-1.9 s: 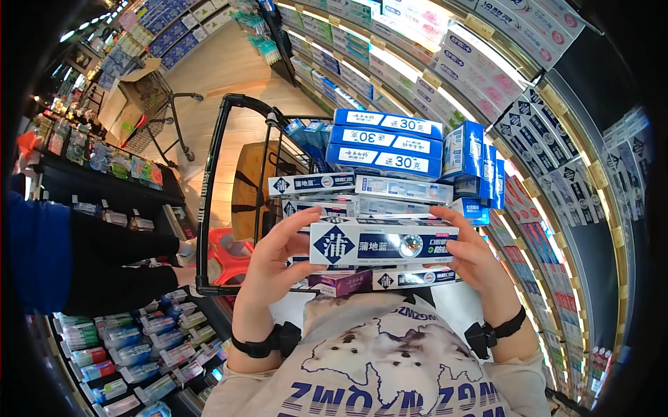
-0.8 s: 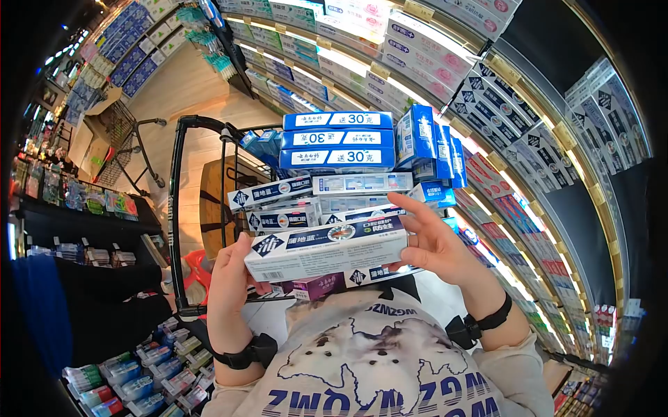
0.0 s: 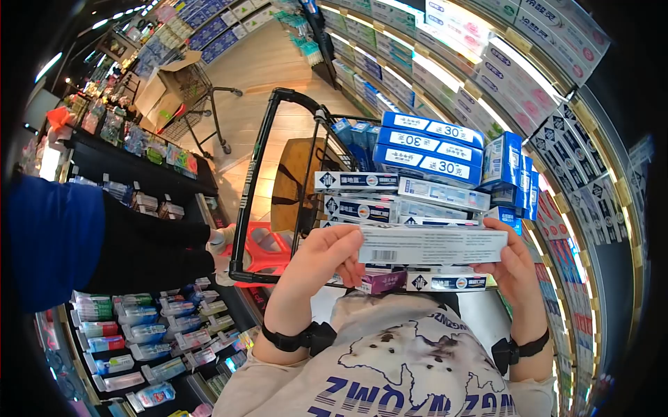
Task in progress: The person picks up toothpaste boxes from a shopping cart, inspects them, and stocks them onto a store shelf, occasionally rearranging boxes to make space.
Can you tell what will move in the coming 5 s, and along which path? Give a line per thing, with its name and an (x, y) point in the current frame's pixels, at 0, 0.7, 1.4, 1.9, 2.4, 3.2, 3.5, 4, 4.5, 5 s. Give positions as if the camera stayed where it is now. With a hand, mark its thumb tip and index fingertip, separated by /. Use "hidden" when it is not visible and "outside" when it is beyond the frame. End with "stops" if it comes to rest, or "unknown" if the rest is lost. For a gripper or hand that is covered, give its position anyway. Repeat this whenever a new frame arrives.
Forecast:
white and navy toothpaste box: (432, 246) (433, 250) (438, 252) (435, 252) (427, 237) (407, 224) (427, 249) (436, 252) (443, 261) (441, 255)
left hand: (356, 231)/(362, 250) (360, 238)/(371, 250) (365, 237)/(374, 256) (358, 218)/(362, 269) (356, 214)/(378, 231) (387, 235)/(365, 188) (442, 273)/(431, 222) (446, 281)/(427, 226) (442, 280)/(443, 239) (442, 274)/(444, 233)
right hand: (507, 247)/(485, 221) (508, 248)/(487, 221) (512, 251)/(490, 229) (518, 244)/(487, 247) (481, 270)/(489, 222) (443, 260)/(444, 218) (425, 264)/(432, 214) (432, 269)/(440, 226) (434, 279)/(443, 236) (433, 275)/(441, 230)

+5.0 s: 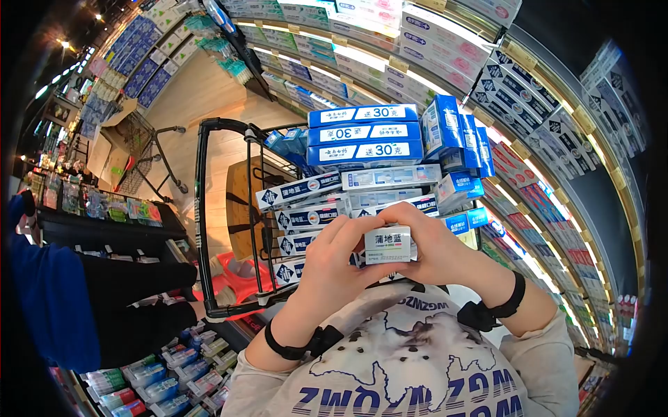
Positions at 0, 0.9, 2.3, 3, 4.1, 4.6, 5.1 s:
white and navy toothpaste box: (388, 246) (415, 198) (414, 204) (420, 212) (423, 201) (438, 199) (442, 211)
white and navy toothpaste box: (297, 244) (314, 242) (371, 247) (384, 220) (342, 204) (345, 210) (347, 194)
left hand: (396, 265)/(382, 223) (296, 281)/(293, 256) (393, 262)/(364, 214) (416, 242)/(375, 194) (282, 205)/(301, 207) (279, 209)/(306, 209) (296, 232)/(299, 207)
right hand: (389, 267)/(381, 220) (419, 213)/(422, 178) (414, 223)/(414, 191) (418, 229)/(416, 196) (417, 221)/(422, 186) (428, 219)/(432, 183) (449, 221)/(448, 182)

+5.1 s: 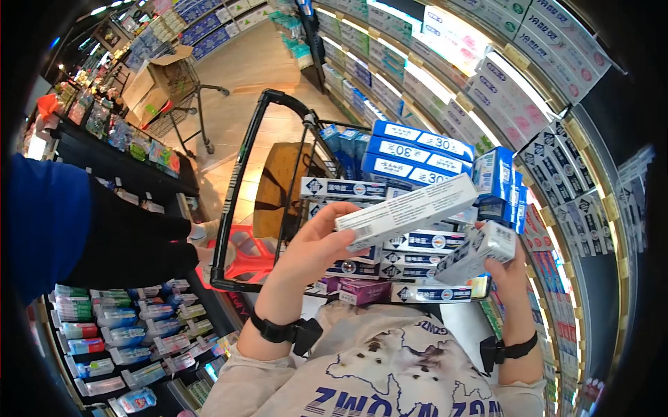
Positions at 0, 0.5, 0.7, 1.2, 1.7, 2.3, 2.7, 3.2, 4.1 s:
white and navy toothpaste box: (478, 252) (484, 265) (482, 267) (479, 224) (464, 214) (478, 199) (453, 243) (454, 241) (459, 218)
white and navy toothpaste box: (407, 212) (417, 235) (416, 237) (425, 240) (447, 233) (468, 218) (438, 240) (437, 237) (439, 211)
white and navy toothpaste box: (360, 253) (360, 253) (360, 253) (360, 253) (360, 253) (360, 253) (360, 253) (352, 247) (405, 243)
left hand: (351, 232)/(357, 209) (357, 260)/(365, 218) (359, 260)/(365, 220) (414, 256)/(428, 213) (452, 253)/(446, 201) (343, 269)/(350, 240) (344, 263)/(351, 237) (342, 262)/(351, 237) (360, 272)/(365, 214)
right hand: (483, 263)/(490, 228) (487, 282)/(492, 241) (488, 283)/(491, 240) (461, 237)/(476, 208) (429, 256)/(465, 200) (460, 235)/(494, 183) (434, 272)/(402, 243) (445, 280)/(413, 277) (449, 261)/(453, 225)

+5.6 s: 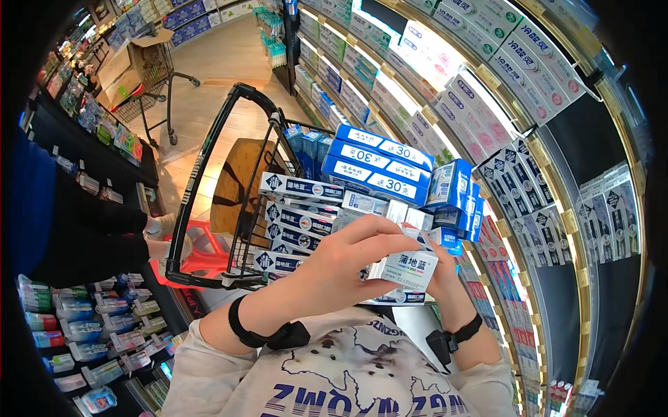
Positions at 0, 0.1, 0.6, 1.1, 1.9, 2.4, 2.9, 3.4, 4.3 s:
white and navy toothpaste box: (419, 220) (419, 220) (419, 220) (419, 220) (410, 253) (416, 226) stops
white and navy toothpaste box: (398, 213) (398, 213) (398, 213) (398, 213) (392, 249) (399, 221) stops
white and navy toothpaste box: (403, 267) (404, 266) (401, 254) (360, 244) (373, 244) (381, 216) stops
white and navy toothpaste box: (300, 219) (300, 219) (300, 219) (300, 219) (300, 219) (305, 225) (335, 239) (373, 247) (383, 254)
left hand: (393, 287)/(418, 248) (394, 287)/(420, 248) (376, 301)/(397, 251) (352, 262)/(345, 247) (363, 250)/(362, 238) (292, 235)/(300, 205) (315, 250)/(331, 218) (320, 266)/(327, 202) (323, 262)/(336, 226)
right hand: (429, 232)/(402, 226) (429, 232)/(402, 226) (441, 227)/(420, 211) (421, 228)/(423, 206) (412, 258)/(420, 236) (421, 255)/(425, 236) (407, 265)/(409, 239) (427, 249)/(417, 232) (450, 238)/(417, 253)

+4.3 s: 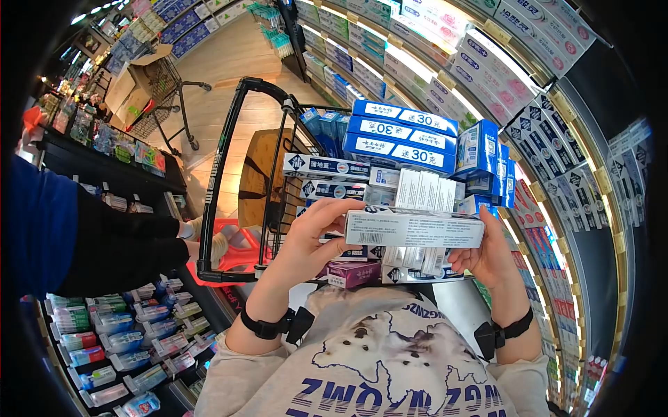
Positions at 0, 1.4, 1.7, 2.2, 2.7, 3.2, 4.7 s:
white and navy toothpaste box: (413, 228) (399, 226) (397, 224) (390, 207) (401, 215) (436, 245) (376, 200)
left hand: (351, 243)/(360, 204) (337, 242)/(330, 189) (336, 241)/(326, 188) (328, 235)/(310, 180) (364, 253)/(353, 182) (420, 271)/(431, 226) (331, 229)/(327, 189)
right hand: (483, 205)/(450, 224) (469, 244)/(447, 201) (468, 244)/(445, 199) (460, 230)/(450, 180) (452, 217)/(440, 190) (453, 212)/(433, 200) (432, 214)/(439, 173)

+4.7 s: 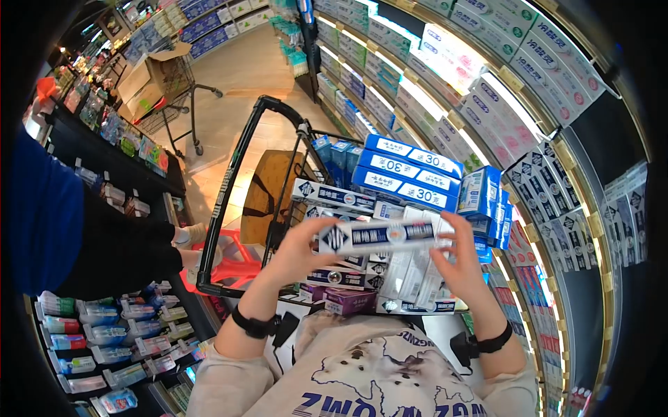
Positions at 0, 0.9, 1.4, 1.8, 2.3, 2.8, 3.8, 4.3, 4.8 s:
white and navy toothpaste box: (382, 236) (423, 166) (419, 167) (420, 166) (432, 162) stops
white and navy toothpaste box: (334, 197) (334, 197) (334, 197) (334, 197) (334, 197) (337, 199) (407, 251) (420, 261) (417, 257)
left hand: (336, 259)/(337, 220) (379, 177)/(379, 137) (310, 211)/(313, 175) (386, 170)/(390, 148) (392, 148)/(389, 147) (302, 203)/(306, 183) (350, 280)/(367, 219) (358, 259)/(364, 244) (358, 263)/(359, 243)
right hand: (432, 254)/(443, 216) (459, 279)/(465, 256) (451, 278)/(454, 256) (447, 284)/(448, 264) (459, 292)/(460, 275) (456, 286)/(456, 269) (440, 282)/(450, 237) (471, 269)/(459, 252) (458, 272)/(458, 241)

